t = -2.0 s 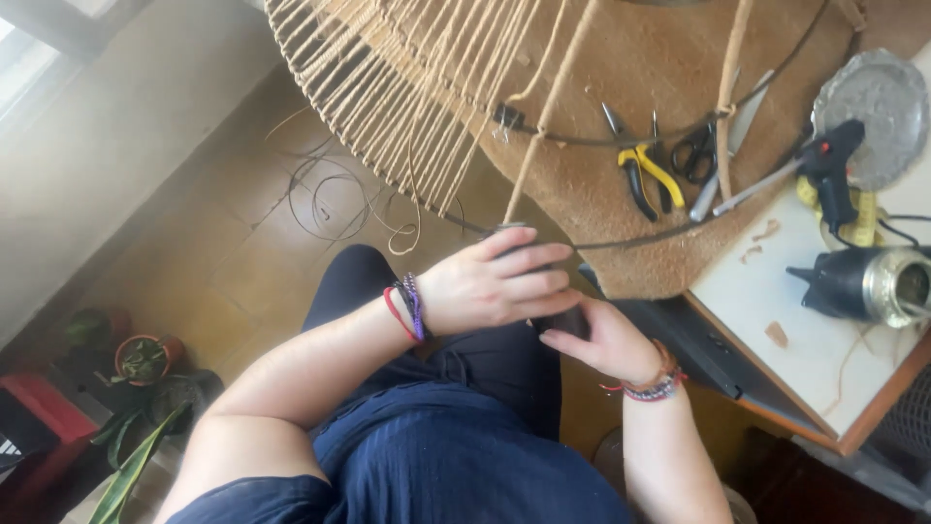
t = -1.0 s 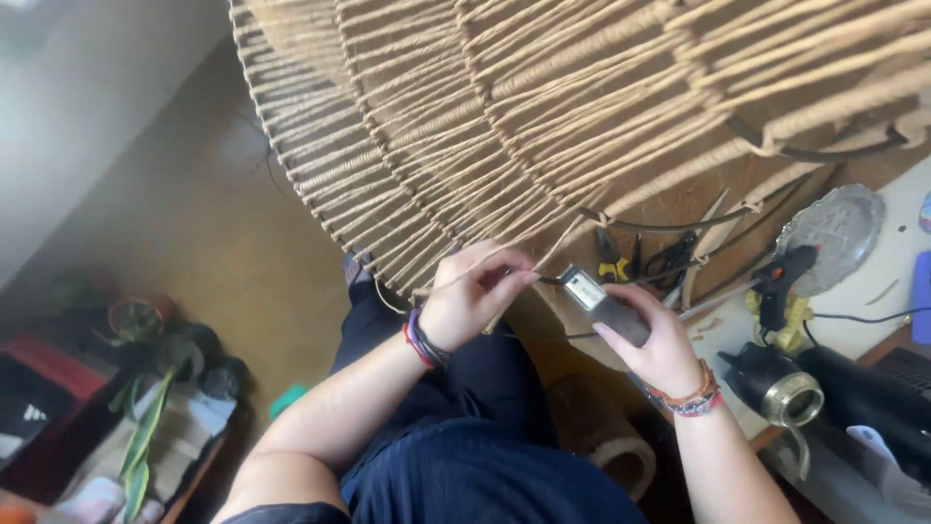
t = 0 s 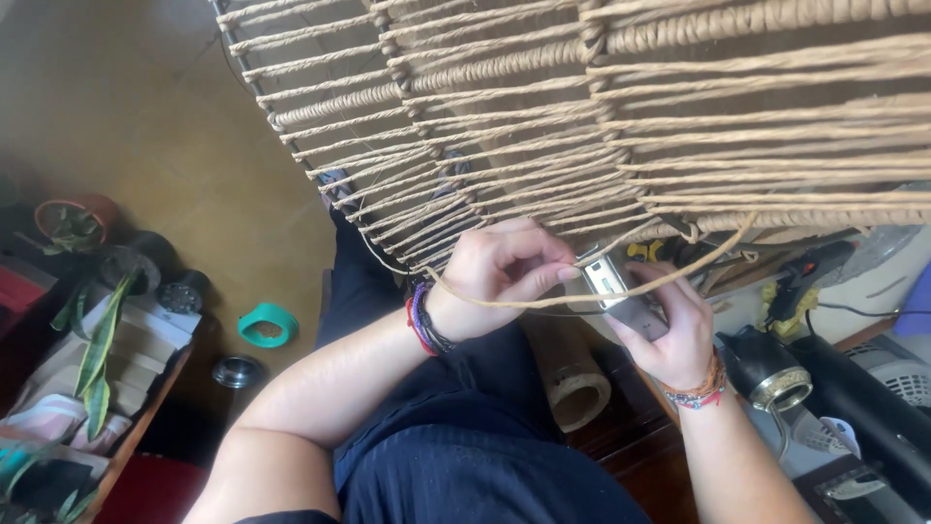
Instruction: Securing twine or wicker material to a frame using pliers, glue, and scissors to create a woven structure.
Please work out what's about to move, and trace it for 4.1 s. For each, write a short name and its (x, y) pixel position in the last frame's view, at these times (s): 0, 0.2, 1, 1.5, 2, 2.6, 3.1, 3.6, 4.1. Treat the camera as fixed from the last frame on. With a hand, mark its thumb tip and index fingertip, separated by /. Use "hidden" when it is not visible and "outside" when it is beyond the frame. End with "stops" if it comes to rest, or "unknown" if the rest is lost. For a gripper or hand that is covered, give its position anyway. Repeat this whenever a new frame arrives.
grey metal stapler: (623, 295) (621, 290) (616, 283) (674, 286) (652, 137) hidden hidden hidden (706, 237)
yellow and black needle-nose pliers: (650, 250) (650, 250) (650, 250) (650, 250) (650, 250) (650, 250) (633, 285) (631, 400) (614, 366)
loose strand of tan twine: (579, 263) (578, 260) (577, 255) (572, 255) (566, 262) (596, 286) (607, 302) (610, 314) (599, 327)
left hand: (574, 271)/(571, 268) (574, 266)/(570, 264) (569, 260)/(569, 262) (566, 262)/(572, 250) (561, 269)/(566, 257) (583, 287)/(592, 279) (589, 305)/(599, 293) (594, 316)/(599, 310) (575, 328)/(578, 329)
right hand: (603, 313)/(624, 271) (602, 308)/(625, 271) (597, 310)/(624, 274) (646, 328)/(670, 286) (615, 193)/(676, 154) (612, 298)/(662, 284) (607, 305)/(648, 291) (625, 424)/(639, 383) (614, 387)/(628, 341)

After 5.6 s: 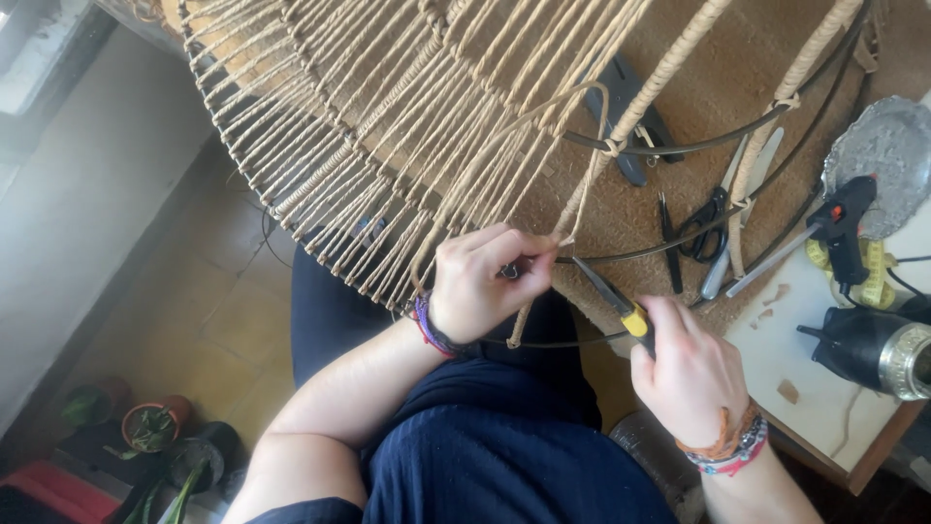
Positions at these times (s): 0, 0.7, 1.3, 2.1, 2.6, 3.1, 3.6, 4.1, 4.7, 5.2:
grey metal stapler: (623, 119) (623, 119) (614, 117) (730, 301) (572, 263) (492, 239) (490, 240) (503, 252) (587, 139) (510, 113)
yellow and black needle-nose pliers: (630, 314) (644, 262) (556, 178) stops
small black binder clip: (512, 269) (504, 272) hidden hidden hidden hidden hidden hidden hidden (491, 272)
loose strand of tan twine: (560, 242) (528, 236) (536, 240) (538, 243) (529, 243) (523, 243) (529, 250) (531, 249) (537, 241) (542, 243)
left hand: (546, 249)/(545, 250) (520, 241)/(525, 233) (531, 244)/(531, 242) (528, 251)/(532, 244) (523, 248)/(529, 249) (513, 247)/(520, 251) (517, 263)/(521, 253) (518, 261)/(520, 253) (525, 255)/(538, 231) (532, 251)/(535, 246)
right hand: (653, 344)/(648, 299) (641, 293)/(650, 258) (614, 156)/(656, 139) (766, 358)/(741, 305) (608, 296)/(635, 279) (601, 296)/(607, 266) (611, 302)/(609, 256) (613, 314)/(622, 263) (648, 174)/(696, 114) (548, 173)/(574, 134)

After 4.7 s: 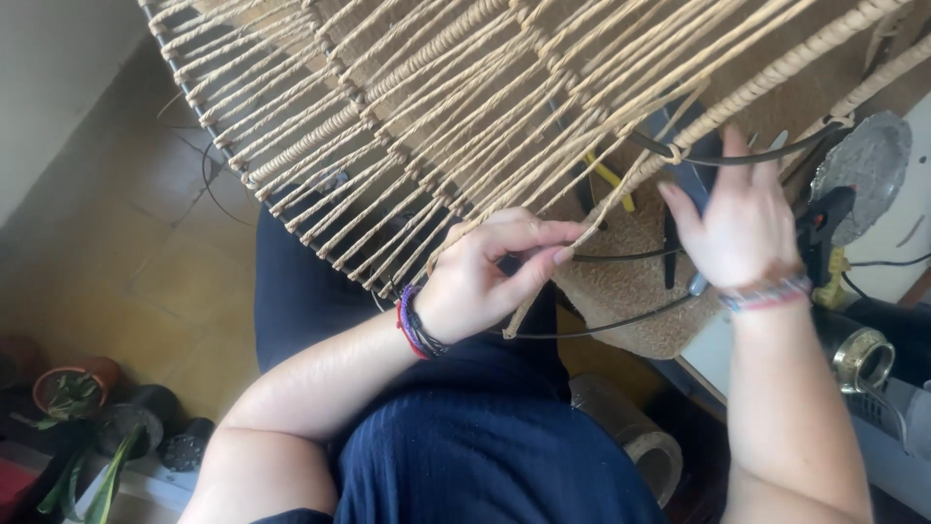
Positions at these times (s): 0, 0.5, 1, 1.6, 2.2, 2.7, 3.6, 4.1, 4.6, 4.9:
grey metal stapler: (687, 146) (651, 121) stops
yellow and black needle-nose pliers: (589, 163) (589, 163) (574, 153) (706, 217) (627, 299) (628, 294) (636, 287) (640, 287) (639, 285) (664, 286)
loose strand of tan twine: (576, 245) (584, 248) (586, 247) (583, 259) (584, 265) (588, 260) (589, 248) (591, 248) (592, 249) (586, 239)
left hand: (561, 258)/(579, 234) (573, 255)/(576, 250) (572, 253)/(566, 260) (568, 265)/(568, 260) (572, 268)/(574, 268) (580, 264)/(576, 265) (577, 257)/(585, 244) (581, 260)/(592, 244) (584, 255)/(590, 248) (580, 249)/(585, 233)
right hand: (671, 178)/(732, 122) (566, 163)/(597, 124) (578, 195)/(613, 148) (735, 247)/(751, 222) (645, 310)/(629, 263) (640, 281)/(628, 264) (641, 299)/(626, 257) (645, 297)/(631, 261) (635, 293)/(624, 260) (658, 303)/(649, 259)

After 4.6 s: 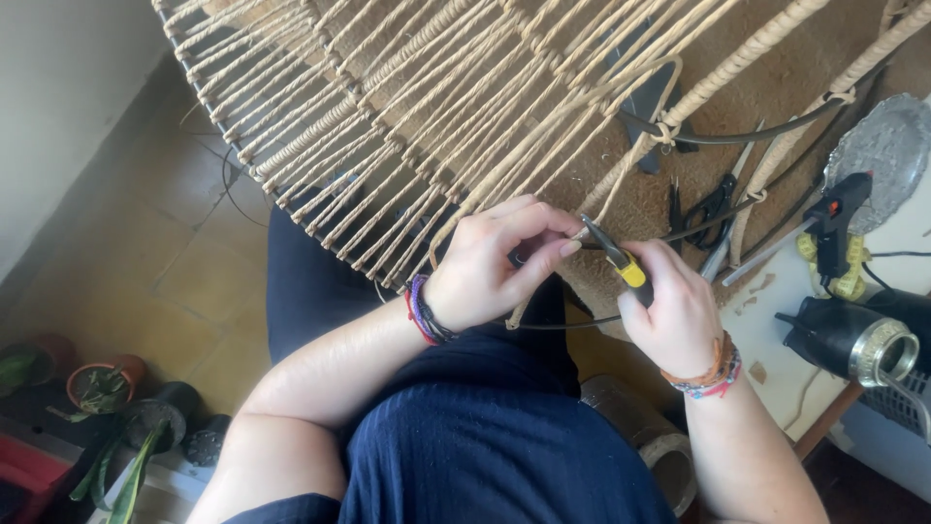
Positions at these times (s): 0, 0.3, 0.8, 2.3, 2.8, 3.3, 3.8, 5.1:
grey metal stapler: (642, 108) (642, 108) (642, 108) (642, 108) (642, 108) (642, 108) (631, 100) (611, 268)
yellow and black needle-nose pliers: (628, 269) (648, 268) (633, 287) (633, 266) (652, 324) (624, 238) stops
small black binder clip: (518, 258) (513, 243) (532, 261) (511, 243) (506, 241) (500, 243) (495, 244) hidden
loose strand of tan twine: (580, 234) (575, 225) (587, 231) (568, 224) (565, 225) (560, 223) (551, 229) (556, 236)
left hand: (572, 241)/(579, 234) (570, 235)/(575, 220) (575, 234)/(579, 232) (558, 236)/(566, 224) (560, 225)/(559, 220) (558, 233)/(552, 221) (551, 231)/(547, 230) (539, 243)/(546, 242)
right hand: (632, 283)/(620, 250) (656, 292)/(646, 248) (641, 305)/(645, 272) (653, 281)/(658, 245) (663, 340)/(660, 307) (633, 260)/(660, 252) (604, 156)/(666, 129) (604, 296)/(615, 257)

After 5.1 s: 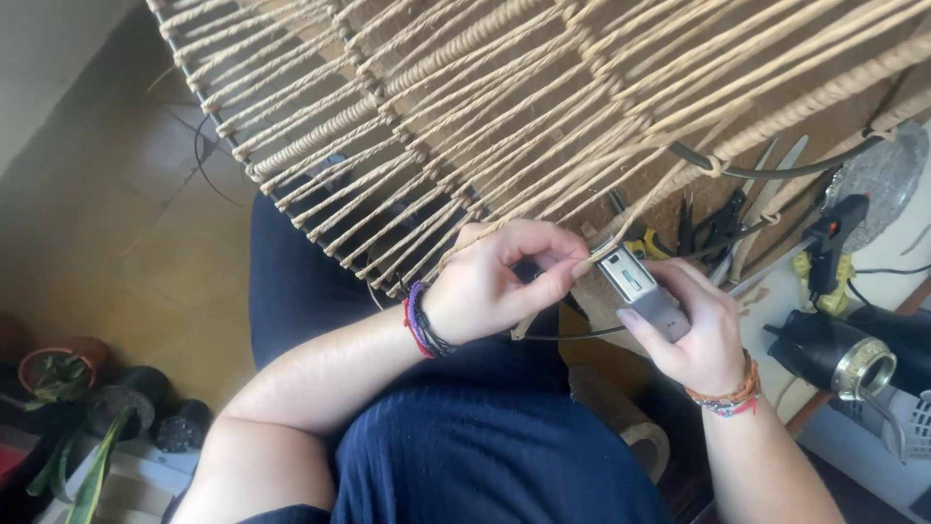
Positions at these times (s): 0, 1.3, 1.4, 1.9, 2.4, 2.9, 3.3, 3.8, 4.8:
grey metal stapler: (642, 291) (641, 300) (660, 291) (714, 185) (667, 126) stops
yellow and black needle-nose pliers: (643, 242) (643, 242) (643, 242) (643, 242) (643, 242) (643, 242) (647, 317) (660, 327) (635, 322)
small black binder clip: hidden hidden hidden (533, 271) (532, 267) (531, 264) (534, 267) (564, 286) hidden
loose strand of tan twine: (594, 259) (593, 263) (589, 263) (604, 257) (604, 251) (596, 247) (600, 248) (622, 256) (600, 245)
left hand: (576, 266)/(581, 264) (578, 271)/(580, 271) (577, 271)/(581, 268) (588, 272)/(611, 246) (587, 263)/(601, 247) (585, 251)/(592, 242) (585, 255)/(589, 251) (614, 262)/(607, 269) (586, 251)/(589, 249)
right hand: (623, 314)/(635, 273) (619, 320)/(645, 278) (636, 321)/(663, 290) (699, 217)/(759, 172) (668, 171)/(724, 131) (616, 289)/(656, 255) (639, 350)/(655, 314) (654, 348)/(650, 298) (632, 353)/(587, 321)

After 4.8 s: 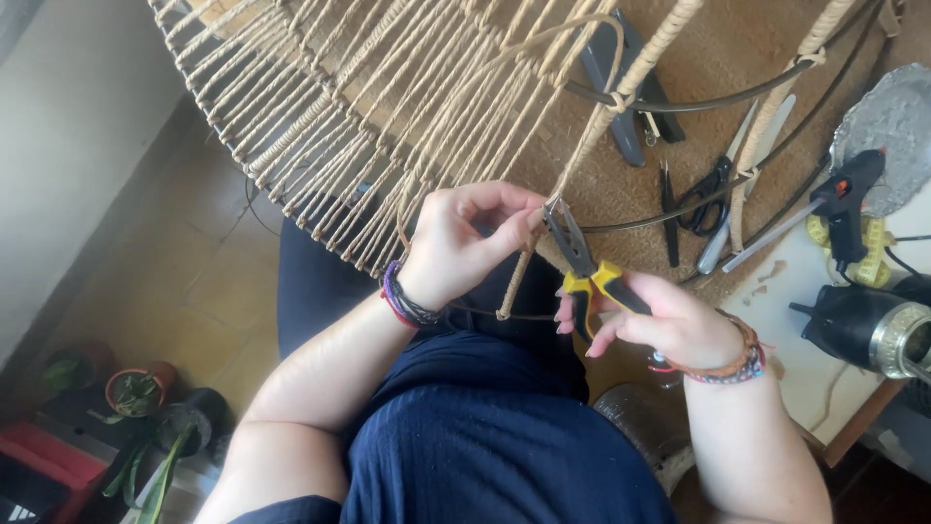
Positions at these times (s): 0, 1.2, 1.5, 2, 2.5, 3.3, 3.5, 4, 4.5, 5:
yellow and black needle-nose pliers: (588, 275) (604, 210) stops
slim black craft knife: (668, 215) (668, 215) (662, 203) (676, 310) (591, 253) (586, 234) (611, 239) (597, 237) stops
small black binder clip: hidden (476, 228) hidden hidden hidden (499, 236) (493, 235) stops
left hand: (534, 214)/(541, 213) (529, 212)/(529, 198) (537, 218)/(536, 197) (543, 223)/(547, 203) (544, 219)/(544, 198) (540, 210)/(544, 208) (538, 206)/(536, 205) (533, 205)/(535, 200) (533, 206)/(533, 206) (531, 205)/(532, 208)
right hand: (613, 318)/(565, 291) (598, 239)/(632, 224) (654, 234)/(673, 215) (650, 311)/(661, 277) (600, 272)/(600, 251) (609, 257)/(601, 239) (615, 259)/(611, 223) (614, 257)/(601, 222) (618, 254)/(598, 223) (612, 243)/(593, 224)

